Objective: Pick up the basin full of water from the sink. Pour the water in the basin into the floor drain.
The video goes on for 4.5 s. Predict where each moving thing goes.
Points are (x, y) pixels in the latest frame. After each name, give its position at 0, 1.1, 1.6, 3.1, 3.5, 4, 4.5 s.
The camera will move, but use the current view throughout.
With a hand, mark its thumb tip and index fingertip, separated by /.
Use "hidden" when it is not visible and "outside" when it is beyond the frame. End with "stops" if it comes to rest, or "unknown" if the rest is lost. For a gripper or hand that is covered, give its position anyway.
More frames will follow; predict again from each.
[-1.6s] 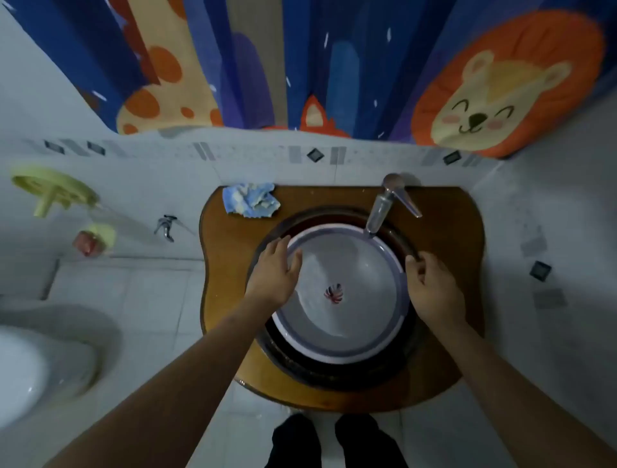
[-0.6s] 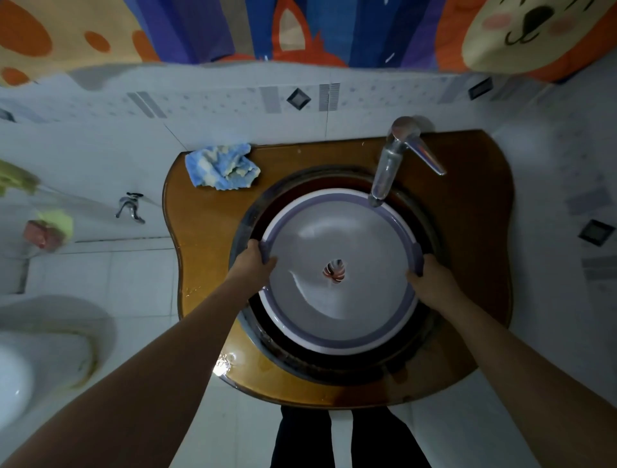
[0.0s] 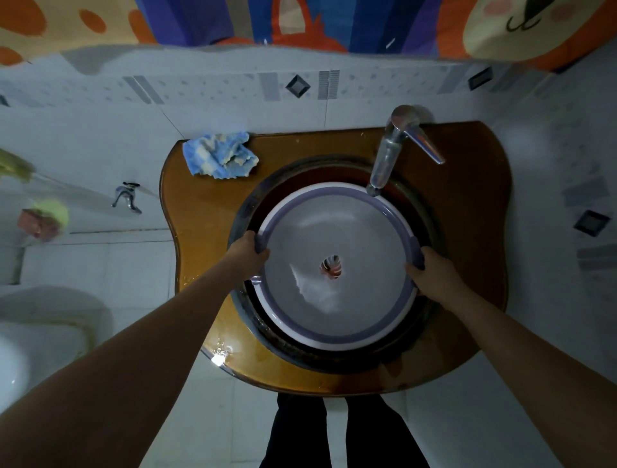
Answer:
white basin with purple rim: (336, 266) (337, 288) (328, 297) (177, 450) outside outside (148, 411)
left hand: (266, 251)/(258, 248) (258, 275)/(251, 271) (241, 286)/(234, 282) outside outside outside (95, 467)/outside
right hand: (405, 263)/(408, 258) (417, 274)/(420, 273) (412, 275)/(413, 270) (223, 358)/(223, 348) (162, 424)/(169, 411) (135, 414)/(145, 399) (183, 360)/(188, 349)

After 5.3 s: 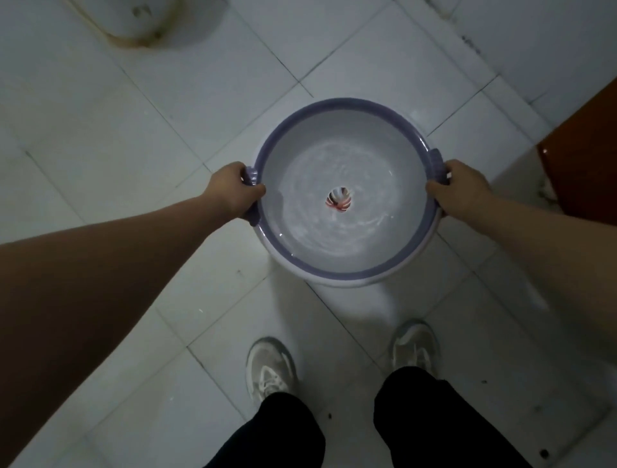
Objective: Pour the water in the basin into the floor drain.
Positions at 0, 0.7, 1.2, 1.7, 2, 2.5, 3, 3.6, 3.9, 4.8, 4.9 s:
white basin with purple rim: (346, 193) (353, 145) (357, 116) (354, 112) (355, 101) (358, 102) (359, 98) (358, 103) stops
left hand: (261, 188)/(255, 184) (285, 137)/(278, 134) (290, 110)/(281, 110) (288, 107)/(278, 105) (291, 97)/(283, 94) (294, 97)/(287, 95) (293, 92)/(286, 87) (290, 98)/(285, 94) (291, 98)/(285, 95) (289, 97)/(284, 99) (288, 97)/(283, 100)
right hand: (426, 182)/(431, 176) (417, 129)/(421, 129) (419, 98)/(424, 98) (414, 93)/(418, 91) (418, 80)/(423, 78) (420, 77)/(425, 78) (422, 74)/(426, 73) stops

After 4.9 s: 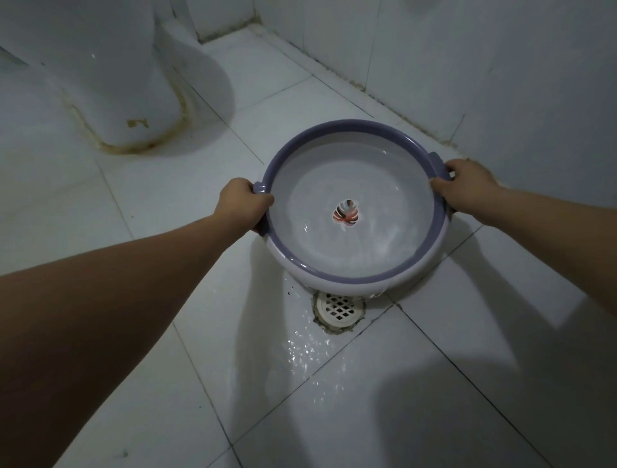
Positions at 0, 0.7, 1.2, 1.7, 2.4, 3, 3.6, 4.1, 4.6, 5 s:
white basin with purple rim: (354, 207) (351, 208) (352, 199) (358, 190) (360, 184) (361, 183) (364, 181) (368, 179) (371, 175) (369, 172)
left hand: (267, 196)/(262, 200) (263, 196)/(258, 200) (260, 188)/(255, 191) (262, 177)/(255, 178) (259, 165)/(252, 169) (255, 163)/(248, 166) (254, 163)/(248, 168) (256, 160)/(249, 163) (255, 158)/(248, 160) (252, 154)/(246, 157)
right hand: (431, 178)/(435, 178) (428, 180)/(433, 177) (430, 170)/(437, 167) (442, 164)/(447, 160) (450, 156)/(455, 153) (455, 155)/(455, 151) (460, 153)/(461, 150) (469, 150)/(469, 148) (474, 146)/(476, 144) (474, 146)/(474, 143)

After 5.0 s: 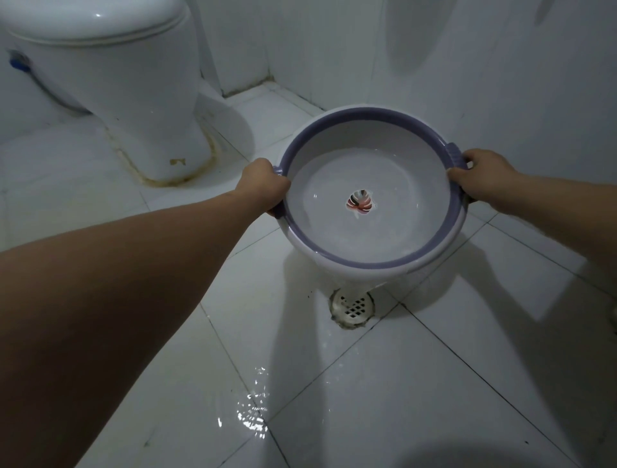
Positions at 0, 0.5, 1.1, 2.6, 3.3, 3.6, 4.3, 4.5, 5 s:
white basin with purple rim: (372, 193) (372, 189) (377, 183) (378, 182) (383, 186) (380, 186) (381, 187) (381, 186) (378, 181)
left hand: (283, 181)/(277, 184) (281, 179)/(275, 183) (282, 171)/(274, 172) (280, 168)/(271, 170) (288, 172)/(278, 172) (286, 172)/(278, 175) (287, 174)/(278, 177) (286, 175)/(278, 175) (283, 169)/(274, 171)
right hand: (451, 171)/(451, 169) (453, 167)/(454, 165) (459, 160)/(461, 158) (464, 159)/(469, 158) (466, 164)/(472, 164) (465, 164)/(471, 165) (466, 166)/(471, 165) (466, 165)/(473, 163) (464, 161)/(469, 159)

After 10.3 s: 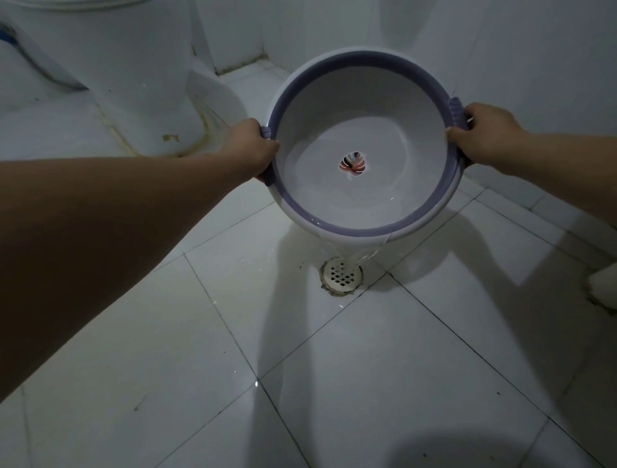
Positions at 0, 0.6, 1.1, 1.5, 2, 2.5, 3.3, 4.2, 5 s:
right hand: (449, 130)/(454, 128) (447, 135)/(454, 131) (448, 137)/(454, 131) (450, 134)/(456, 128) (449, 132)/(456, 127) (446, 131)/(454, 126) (448, 129)/(454, 125) (448, 130)/(456, 124) (446, 144)/(453, 138)

